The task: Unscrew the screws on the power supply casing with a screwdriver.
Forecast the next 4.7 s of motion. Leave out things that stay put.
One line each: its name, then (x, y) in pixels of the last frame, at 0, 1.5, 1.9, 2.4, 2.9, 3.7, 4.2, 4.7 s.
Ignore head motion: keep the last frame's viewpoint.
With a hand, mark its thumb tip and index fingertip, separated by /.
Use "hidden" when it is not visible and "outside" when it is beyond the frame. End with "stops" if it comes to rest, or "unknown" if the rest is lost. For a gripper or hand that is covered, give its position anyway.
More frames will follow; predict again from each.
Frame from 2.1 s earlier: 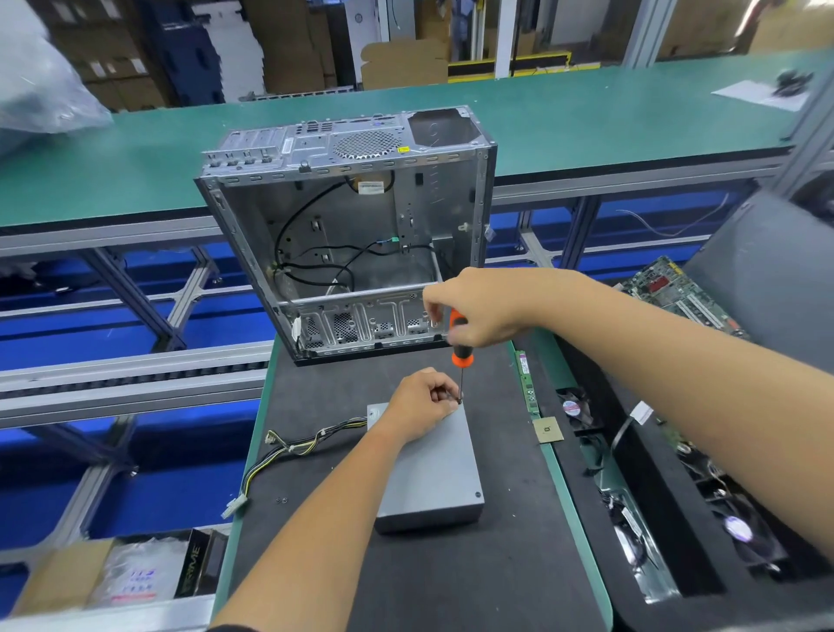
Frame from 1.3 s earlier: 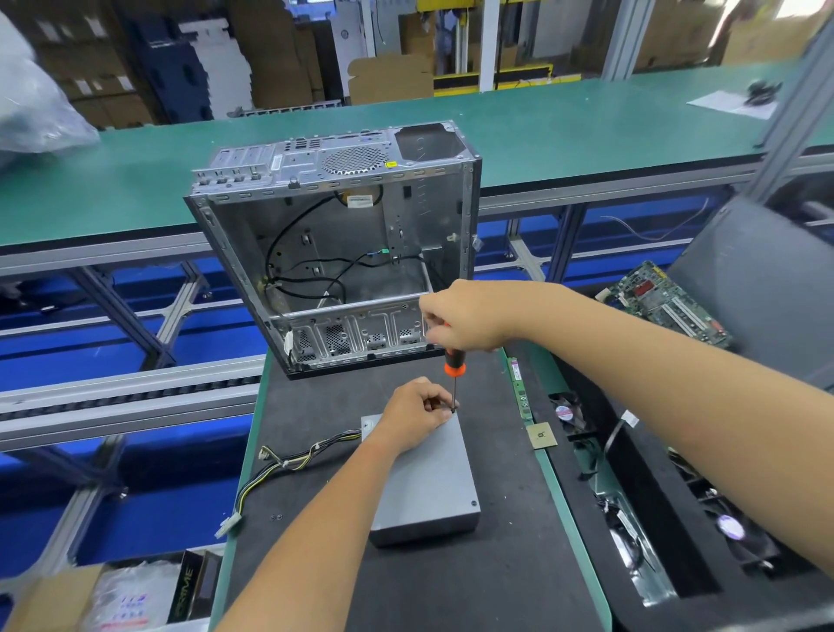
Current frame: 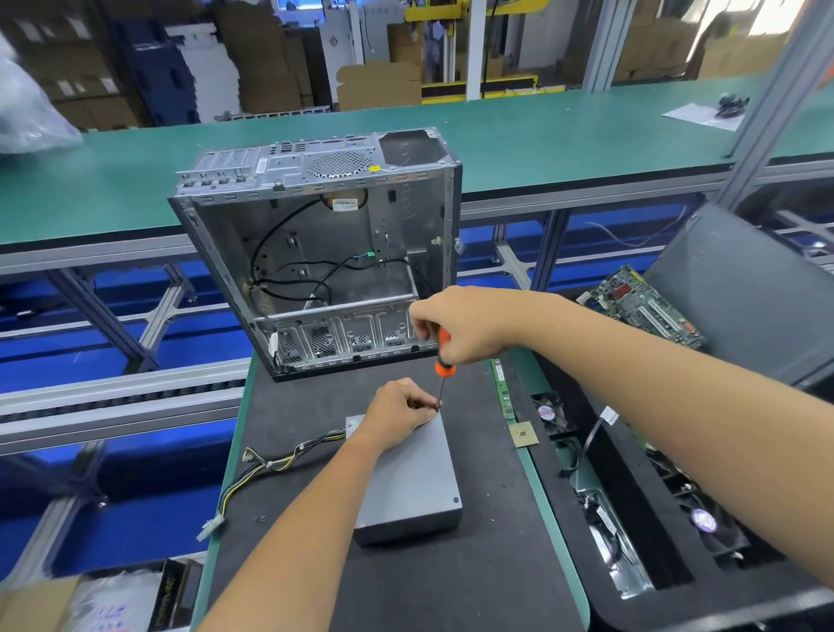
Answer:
orange and black screwdriver: (446, 362) (450, 367) (460, 364) (437, 347) (288, 425) (289, 442) (288, 438) (372, 434)
left hand: (432, 410)/(439, 404) (430, 407)/(440, 409) (432, 401)/(434, 406) (390, 392)/(393, 398) (253, 499)/(262, 504) (259, 510)/(254, 510) (253, 491)/(250, 500) (373, 466)/(374, 468)
right hand: (447, 343)/(433, 338) (436, 347)/(441, 336) (452, 341)/(456, 335) (441, 334)/(448, 318) (289, 404)/(295, 397) (285, 434)/(296, 413) (283, 436)/(296, 413) (347, 410)/(370, 407)

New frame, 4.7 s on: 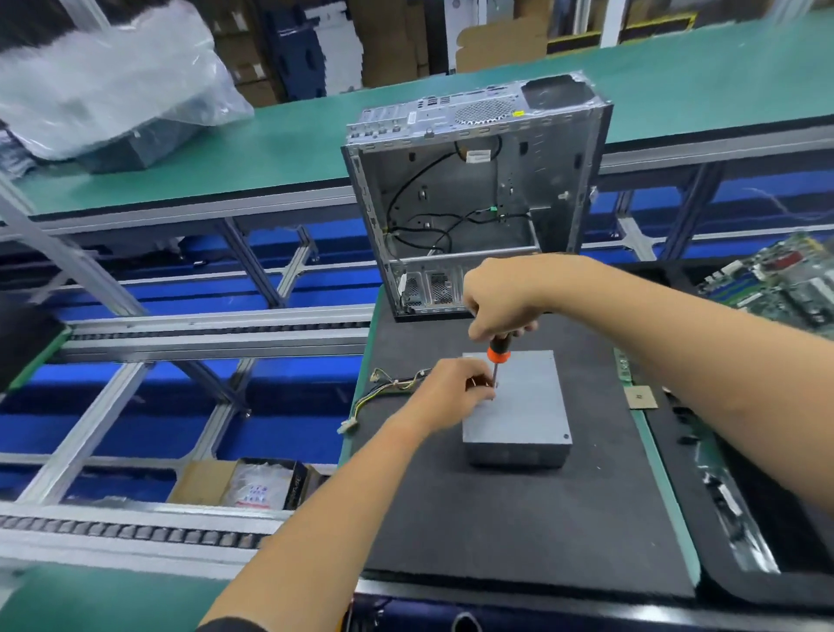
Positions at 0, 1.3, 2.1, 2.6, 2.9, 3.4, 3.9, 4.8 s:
orange and black screwdriver: (499, 351) (590, 379) (585, 386) (589, 388) (594, 389) (584, 390) (582, 387) (588, 384)
left hand: (489, 390)/(489, 391) (569, 433)/(569, 432) (565, 433)/(560, 430) (555, 433)/(560, 428) (559, 434)/(558, 428) (562, 437)/(557, 429) (554, 432)/(562, 425) (549, 431)/(559, 429)
right hand: (479, 327)/(499, 328) (571, 346)/(590, 345) (566, 364)/(587, 357) (572, 357)/(603, 365) (596, 376)/(622, 364) (567, 351)/(594, 362) (538, 371)/(578, 356) (590, 370)/(569, 353)

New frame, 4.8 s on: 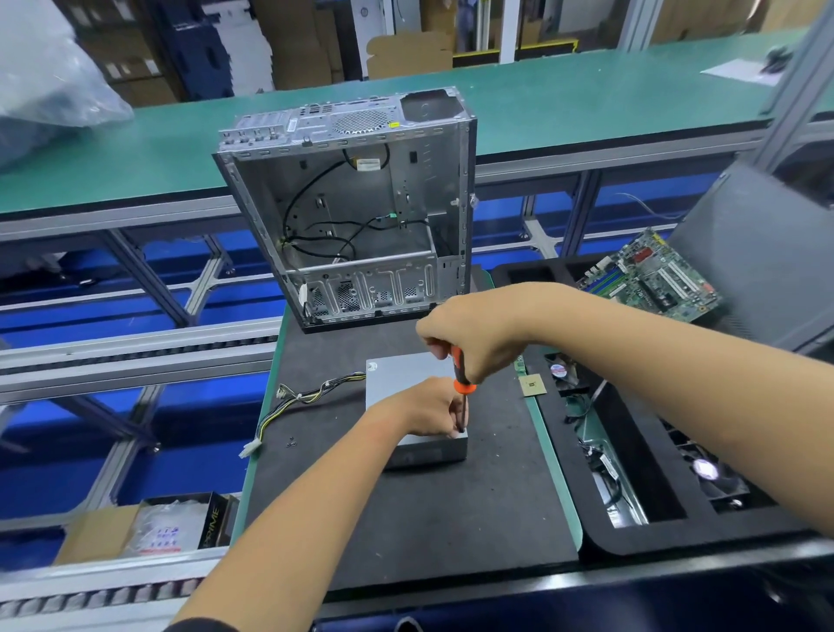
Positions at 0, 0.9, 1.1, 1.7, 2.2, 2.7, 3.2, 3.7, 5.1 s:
right hand: (464, 367)/(446, 353) (428, 349)/(453, 350) (456, 373)/(439, 364) (418, 342)/(464, 343) (433, 339)/(462, 347) (436, 342)/(466, 346) (442, 347)/(460, 343) (439, 348)/(445, 343) (428, 347)/(453, 342)

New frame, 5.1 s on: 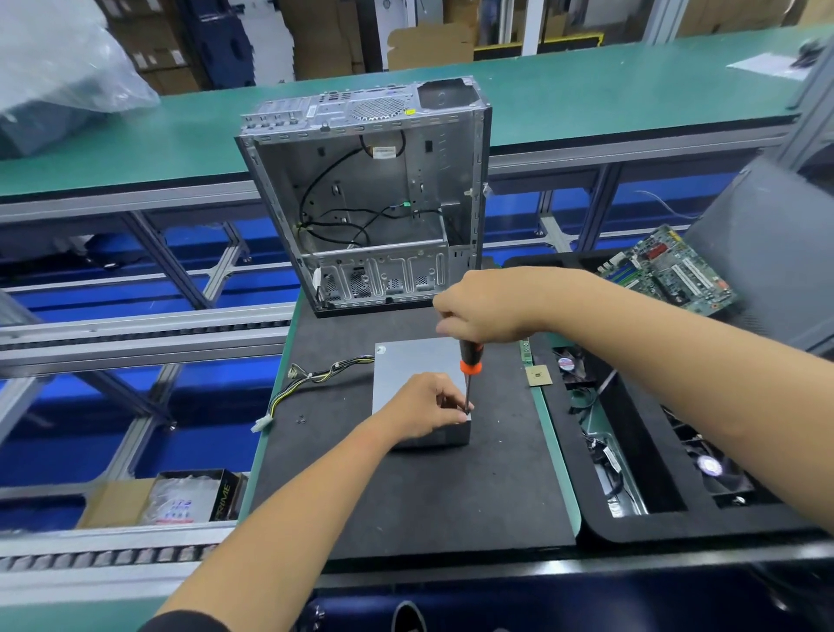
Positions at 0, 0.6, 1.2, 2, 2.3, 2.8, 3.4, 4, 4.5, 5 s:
orange and black screwdriver: (472, 362) (469, 363) (466, 363) (462, 363) (470, 361) (473, 360) (472, 360) (451, 337) (364, 334) (341, 351)
small metal screw: (467, 413) (470, 415) (463, 410) (462, 409) (465, 410) (468, 411) (469, 414) (435, 393) hidden hidden
left hand: (464, 416)/(469, 410) (465, 416)/(473, 411) (462, 414)/(464, 411) (464, 416)/(465, 413) (465, 416)/(466, 412) (465, 416)/(464, 412) (457, 417)/(462, 411) (428, 394)/(428, 390) (292, 410)/(295, 410) (278, 422)/(292, 419)
right hand: (435, 327)/(460, 324) (471, 347)/(449, 339) (443, 343)/(451, 332) (458, 346)/(440, 340) (447, 328)/(458, 326) (459, 331)/(470, 326) (469, 345)/(457, 331) (449, 330)/(455, 306) (359, 333)/(371, 320) (349, 353)/(347, 350)

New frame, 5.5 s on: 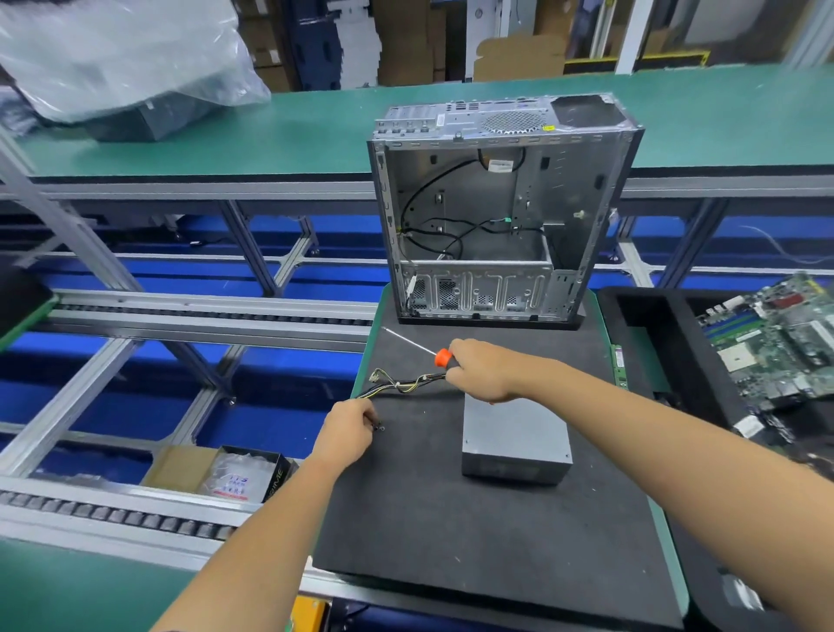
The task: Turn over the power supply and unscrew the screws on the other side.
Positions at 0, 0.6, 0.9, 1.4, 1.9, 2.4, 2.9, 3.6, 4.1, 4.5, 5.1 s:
orange and black screwdriver: (447, 358) (528, 354) (522, 364) (524, 361) (559, 366) (585, 395) (584, 395) (569, 391) (572, 418) (575, 420) (587, 349)
gray power supply with cables: (515, 430) (515, 430) (516, 422) (514, 421) (522, 419) (525, 421) (520, 422) (520, 418) (521, 420) (519, 419) (524, 390)
left hand: (360, 425)/(377, 425) (427, 414)/(421, 424) (500, 470)/(475, 443) (475, 446)/(454, 435) (451, 414)/(456, 420) (468, 397)/(457, 414) (461, 374)/(464, 399) (468, 392)/(478, 402) (494, 472)/(479, 403) (488, 460)/(477, 405) (488, 368)/(477, 385)
right hand: (452, 367)/(454, 371) (526, 368)/(543, 367) (513, 381)/(542, 372) (528, 380)/(547, 371) (557, 394)/(581, 391) (556, 415)/(582, 420) (554, 421)/(576, 425) (551, 401)/(583, 410) (569, 476)/(575, 423) (568, 463)/(581, 431) (565, 368)/(592, 373)

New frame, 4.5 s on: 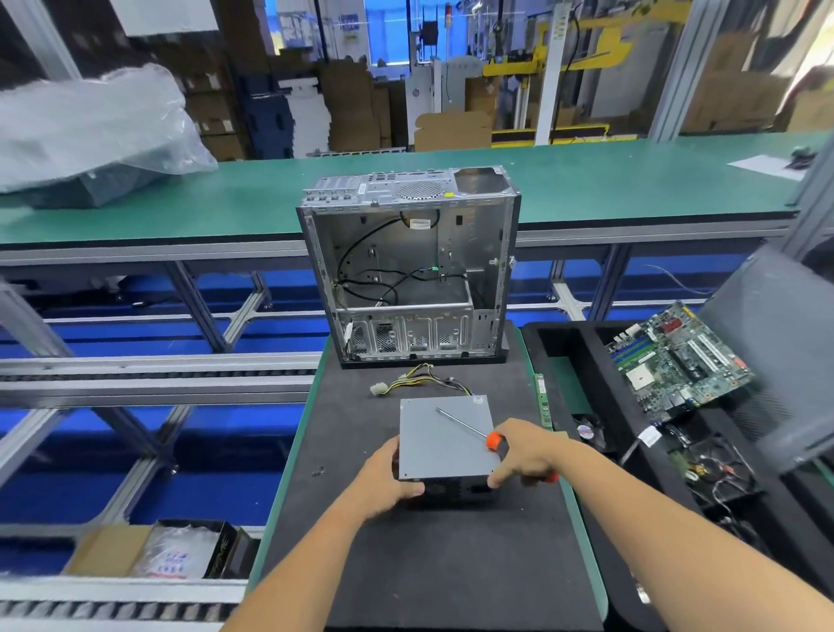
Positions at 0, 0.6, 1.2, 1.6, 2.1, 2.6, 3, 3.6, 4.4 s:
orange and black screwdriver: (495, 442) (496, 375) (450, 335) (426, 325) (413, 331) (410, 325) (401, 325) (404, 325) (399, 329)
gray power supply with cables: (448, 447) (448, 418) (445, 394) stops
small metal screw: hidden (407, 397) (407, 378) (407, 365) stops
left hand: (421, 490)/(411, 438) (416, 401)/(406, 417) (404, 370)/(404, 356) (405, 369)/(407, 361) (404, 367)/(408, 363) stops
right hand: (490, 483)/(503, 452) (480, 394)/(502, 397) (456, 348)/(453, 329) (417, 327)/(424, 316) (414, 319)/(425, 319) (405, 307)/(418, 300) (390, 316)/(401, 307) (391, 307)/(413, 297) (391, 318)/(389, 312)

